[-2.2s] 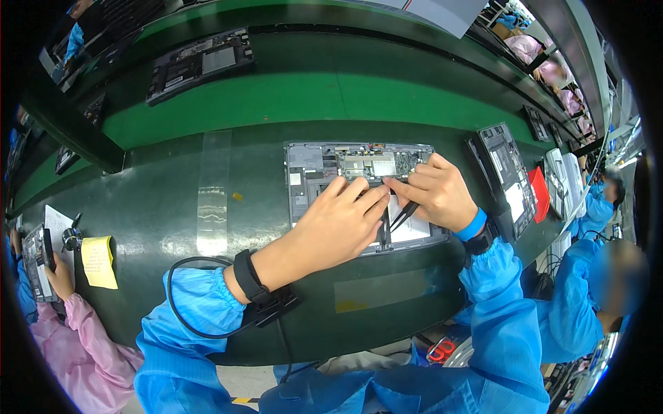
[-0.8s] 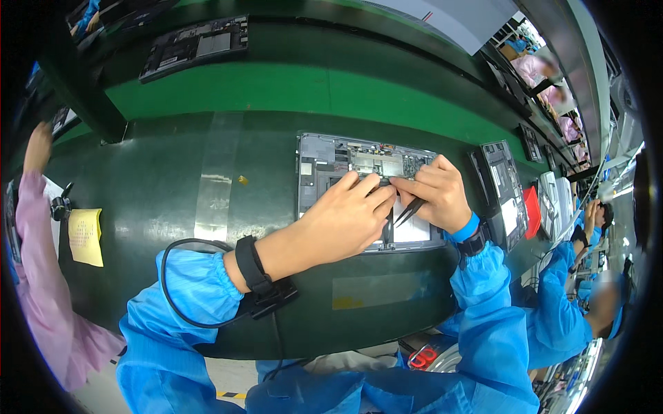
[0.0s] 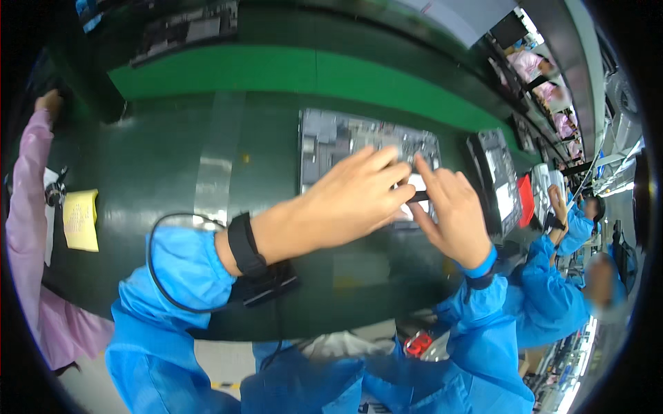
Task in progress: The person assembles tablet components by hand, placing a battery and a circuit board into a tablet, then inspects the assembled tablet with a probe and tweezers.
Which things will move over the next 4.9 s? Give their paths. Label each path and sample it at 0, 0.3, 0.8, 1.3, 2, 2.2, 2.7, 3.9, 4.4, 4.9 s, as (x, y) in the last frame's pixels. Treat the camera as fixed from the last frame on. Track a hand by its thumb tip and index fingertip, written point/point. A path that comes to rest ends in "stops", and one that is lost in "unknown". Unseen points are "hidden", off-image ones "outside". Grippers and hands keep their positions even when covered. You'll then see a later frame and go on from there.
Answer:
black tweezers: (418, 196) (455, 255) (408, 276) (398, 283) (450, 196) (436, 199) (455, 211) (400, 305) (474, 197) (427, 117)
small piece of yellow tape: hidden hidden hidden (352, 281) (407, 189) (394, 190) hidden (389, 193) (389, 193) hidden
small piece of yellow tape: hidden hidden hidden hidden hidden hidden hidden hidden (446, 202) (411, 152)
left hand: (396, 206)/(406, 192) (398, 245)/(402, 235) (346, 317)/(344, 298) (345, 322)/(347, 299) (362, 249)/(390, 211) (365, 247)/(391, 208) (373, 248)/(392, 212) (331, 276)/(352, 266) (378, 261)/(405, 245) (406, 197)/(421, 170)
right hand: (417, 202)/(416, 160) (423, 259)/(437, 236) (394, 279)/(399, 274) (381, 284)/(385, 278) (437, 199)/(442, 191) (423, 205)/(427, 194) (445, 209)/(447, 205) (375, 299)/(386, 290) (477, 199)/(478, 179) (428, 122)/(425, 106)

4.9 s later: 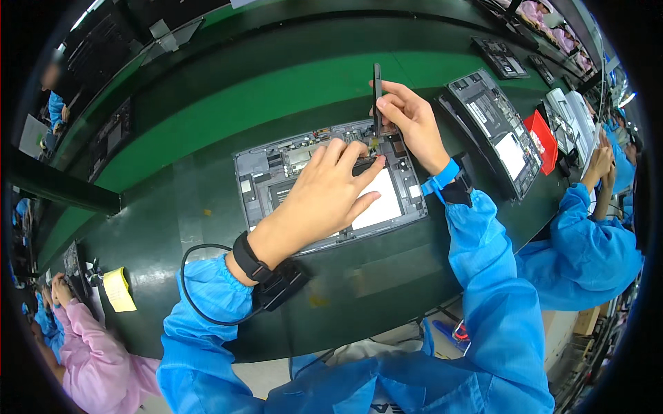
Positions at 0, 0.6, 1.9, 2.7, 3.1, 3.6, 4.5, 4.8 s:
black tweezers: (377, 98) (366, 105) (424, 89) (384, 271) (375, 276) (369, 289) (385, 110) (358, 123)
small piece of yellow tape: hidden hidden hidden hidden hidden (330, 291) (366, 144) (338, 163)
left hand: (374, 197)/(381, 162) (375, 196)/(382, 165) (380, 318)/(388, 284) (372, 338)/(372, 295) (372, 337)/(371, 297) (368, 338)/(363, 302) (367, 337)/(372, 293) (363, 334)/(369, 296)
right hand: (377, 105)/(373, 86) (368, 113)/(365, 95) (418, 94)/(421, 85) (368, 277)/(369, 268) (358, 282)/(358, 276) (355, 295)/(355, 284) (388, 111)/(379, 101) (355, 128)/(357, 107)

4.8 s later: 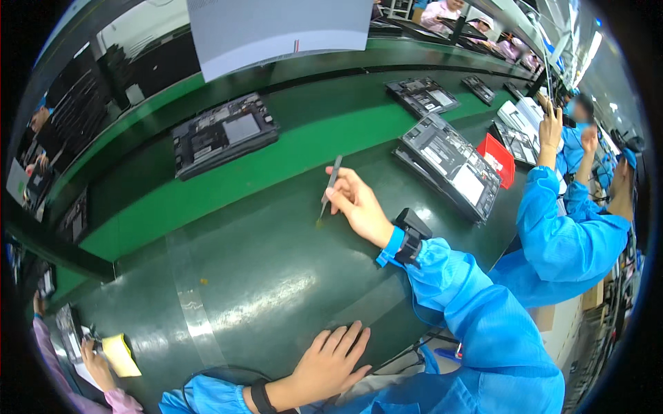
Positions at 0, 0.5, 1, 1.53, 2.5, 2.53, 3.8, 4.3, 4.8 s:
black tweezers: (330, 185) (350, 168) (343, 170) (347, 166) (346, 165) (346, 165) (352, 166) stops
small piece of yellow tape: (318, 223) (334, 203) (333, 202) (332, 202) hidden hidden (345, 199) (346, 202) hidden
left hand: (369, 366)/(366, 332) (364, 367)/(364, 332) (375, 381)/(392, 346) outside/(458, 404) (389, 409)/(417, 411) (388, 400)/(412, 406) outside outside outside
right hand: (329, 190)/(328, 171) (350, 169)/(348, 161) (342, 171)/(343, 164) (344, 168)/(345, 163) (343, 169)/(343, 164) (343, 169)/(344, 164) (353, 167)/(348, 160) stops

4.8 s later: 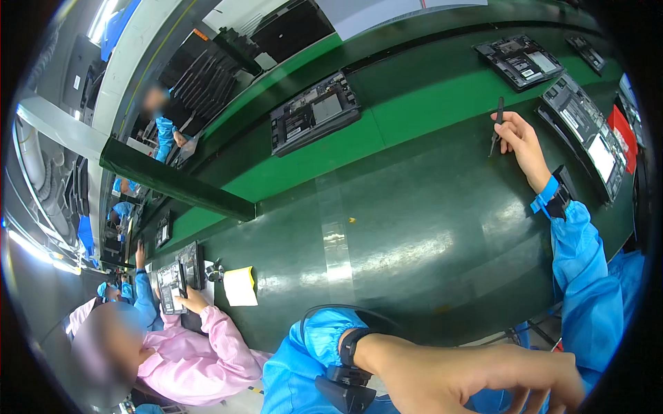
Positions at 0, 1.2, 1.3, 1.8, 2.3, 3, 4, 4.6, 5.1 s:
black tweezers: (496, 125) (486, 107) (486, 108) (484, 113) (469, 118) hidden (489, 126) (498, 118) (489, 135)
open tablet with battery and circuit board: hidden (507, 63) (506, 62) (511, 54) (500, 45) (573, 132) (593, 127) stops
right hand: (495, 126)/(491, 118) (483, 122)/(486, 116) (482, 121)/(485, 116) (483, 121)/(486, 115) (471, 119)/(471, 115) (472, 126)/(472, 120) (494, 126)/(491, 117) (493, 117)/(492, 109) (490, 129)/(488, 122)

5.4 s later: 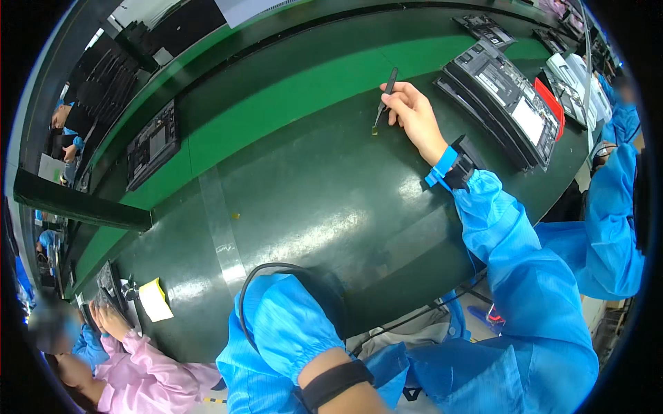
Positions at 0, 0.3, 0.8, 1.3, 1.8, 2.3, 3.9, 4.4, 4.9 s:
black tweezers: (385, 96) (384, 101) (382, 104) (383, 98) (382, 105) (377, 100) (379, 102) (383, 104) (373, 103)
small piece of yellow tape: (374, 131) (374, 137) (373, 137) (372, 134) (371, 141) (366, 138) (370, 139) (373, 142) (363, 140)
left hand: (104, 361)/(94, 356) (105, 381)/(92, 374) (156, 396)/(129, 385) unknown
right hand: (381, 97)/(380, 91) (381, 101)/(380, 95) (380, 101)/(380, 94) (380, 99)/(378, 94) (378, 104)/(377, 98) (374, 102)/(373, 97) (376, 103)/(375, 97) (378, 105)/(378, 98) (370, 107)/(372, 100)

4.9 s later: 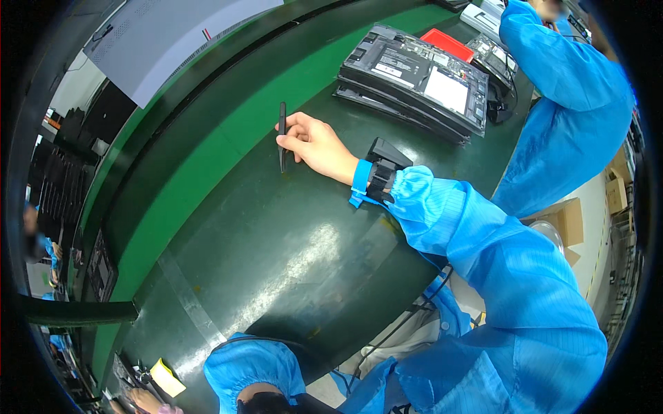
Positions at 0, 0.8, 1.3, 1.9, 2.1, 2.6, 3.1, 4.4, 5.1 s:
black tweezers: (282, 135) (278, 136) (277, 139) (280, 135) (271, 137) (274, 139) (271, 151) (281, 144) hidden
right hand: (279, 140)/(281, 131) (277, 140)/(279, 132) (275, 143)/(278, 135) (278, 141)/(280, 134) (270, 146)/(275, 135) (275, 146)/(279, 136) (263, 153)/(267, 138) (281, 146)/(284, 137) (412, 116)/(396, 113)

